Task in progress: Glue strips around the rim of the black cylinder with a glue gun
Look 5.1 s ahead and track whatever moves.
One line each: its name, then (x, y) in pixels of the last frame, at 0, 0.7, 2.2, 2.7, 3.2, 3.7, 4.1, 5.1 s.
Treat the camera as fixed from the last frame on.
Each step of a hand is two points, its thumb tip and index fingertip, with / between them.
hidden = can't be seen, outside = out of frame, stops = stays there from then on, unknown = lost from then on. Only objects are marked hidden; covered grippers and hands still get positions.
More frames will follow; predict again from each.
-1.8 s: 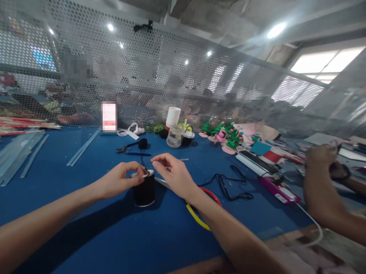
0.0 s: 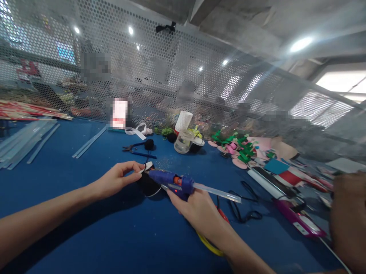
blue hot glue gun: (173, 183) (177, 180) (181, 177) (181, 174) (181, 174) (181, 175) (181, 177) (180, 168)
right hand: (172, 187)/(170, 190) (171, 185)/(171, 194) (173, 184)/(176, 192) (174, 182)/(181, 192) (174, 182)/(180, 190) (175, 184)/(181, 193) (174, 185)/(177, 193) (174, 177)/(178, 188)

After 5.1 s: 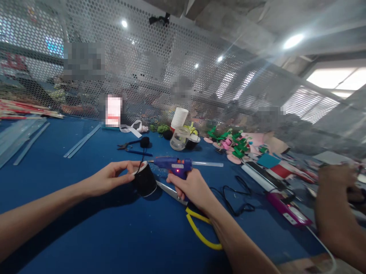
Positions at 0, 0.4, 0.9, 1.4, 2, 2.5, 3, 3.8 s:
black yarn-wrapped cylinder: (145, 180) (145, 185) (145, 189) (146, 189) (146, 192) (146, 192) (143, 194) (140, 196)
blue hot glue gun: (175, 166) (178, 160) (180, 163) (184, 169) stops
black yarn strand: (142, 160) (143, 163) (146, 165) (153, 159) (155, 161) (154, 161) (152, 163) (149, 164)
left hand: (137, 175)/(131, 179) (137, 180)/(132, 185) (138, 188)/(134, 195) (139, 183)/(134, 188) (137, 181)/(135, 187) (138, 182)/(134, 188) (143, 189)/(140, 184) (144, 186)/(139, 184)
right hand: (169, 175)/(173, 186) (176, 162)/(177, 170) (162, 159)/(158, 168) (148, 169)/(150, 175) (155, 170)/(159, 171) (153, 170)/(156, 172) (150, 171)/(154, 175) (149, 176)/(152, 179)

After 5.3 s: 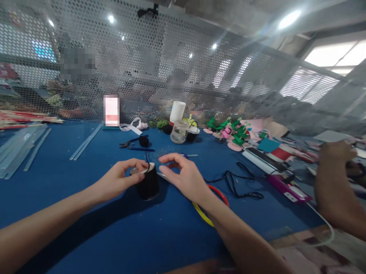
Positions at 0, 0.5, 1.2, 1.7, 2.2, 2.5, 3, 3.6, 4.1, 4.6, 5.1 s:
black yarn-wrapped cylinder: (147, 182) (149, 177) (146, 172) stops
blue hot glue gun: (181, 157) (178, 158) (179, 156) (170, 171) (169, 173) (171, 172) (168, 174) (173, 168) (173, 167) (174, 166) (171, 170)
left hand: (147, 173)/(141, 178) (145, 172)/(141, 174) (142, 167)/(136, 169) (141, 167)/(135, 170) stops
right hand: (162, 166)/(160, 163) (185, 164)/(184, 166) (172, 166)/(172, 170) (169, 177)/(168, 180) (167, 178)/(167, 180) (167, 178)/(167, 179) (167, 179)/(165, 181) (169, 175)/(170, 184) (170, 175)/(174, 184) (170, 173)/(174, 181) (169, 178)/(171, 189)

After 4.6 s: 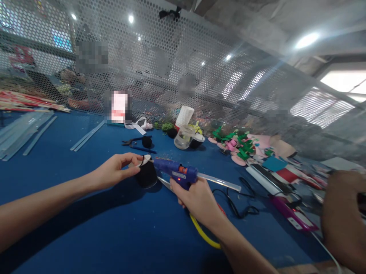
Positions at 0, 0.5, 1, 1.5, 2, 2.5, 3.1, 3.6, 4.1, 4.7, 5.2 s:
black yarn-wrapped cylinder: (146, 173) (146, 173) (146, 173) (146, 173) (146, 172) (147, 172) (146, 173) (147, 173) (146, 174) (144, 180) (144, 183)
blue hot glue gun: (177, 172) (174, 176) (172, 177) (177, 170) (177, 171) (178, 171) (172, 177) (178, 168) (187, 155) (177, 165) (181, 166)
left hand: (142, 168)/(134, 171) (143, 168)/(134, 171) (143, 167)/(136, 171) (144, 167)/(135, 172) (143, 168)/(135, 172) (143, 168)/(134, 172) (144, 168)/(135, 171) (144, 168)/(136, 171) (141, 169)/(134, 172) (140, 179)/(135, 182) (141, 181)/(137, 185)
right hand: (171, 178)/(174, 187) (169, 183)/(170, 195) (168, 184)/(168, 192) (171, 178)/(175, 189) (171, 179)/(173, 188) (171, 179)/(175, 189) (166, 186)/(167, 194) (171, 177)/(175, 185) (181, 161)/(183, 165) (177, 161)/(178, 167) (146, 162)/(147, 171)

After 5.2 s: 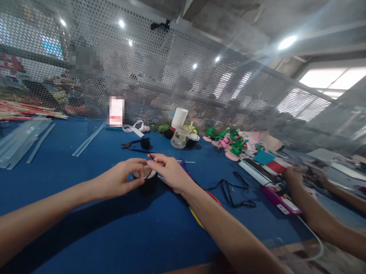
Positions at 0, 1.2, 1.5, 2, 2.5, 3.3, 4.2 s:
black yarn-wrapped cylinder: (147, 181) (149, 189) (148, 190) (145, 193) (145, 193) (150, 182) (146, 171)
black yarn strand: (150, 158) (157, 160) (158, 161) (154, 162) (154, 162) (148, 159) (145, 158)
left hand: (144, 179)/(140, 183) (147, 178)/(140, 183) (144, 181)/(139, 182) (151, 184)/(145, 186) (150, 185)/(143, 185) (149, 175)/(143, 179) (146, 166)/(139, 170)
right hand: (147, 162)/(149, 170) (158, 170)/(159, 173) (157, 171)/(159, 175) (154, 174)/(156, 178) (155, 173)/(156, 178) (178, 156)/(178, 159) (175, 168)/(176, 171)

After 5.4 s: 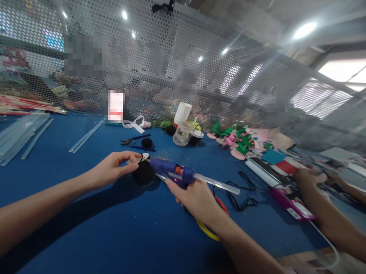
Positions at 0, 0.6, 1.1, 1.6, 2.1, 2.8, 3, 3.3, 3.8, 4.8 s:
right hand: (168, 182)/(168, 188) (168, 175)/(174, 185) (169, 175)/(174, 185) (169, 173)/(175, 183) (169, 175)/(176, 186) (169, 175)/(176, 186) (168, 176)/(174, 187) (168, 178)/(171, 187) (167, 179)/(171, 190) (166, 181)/(169, 190)

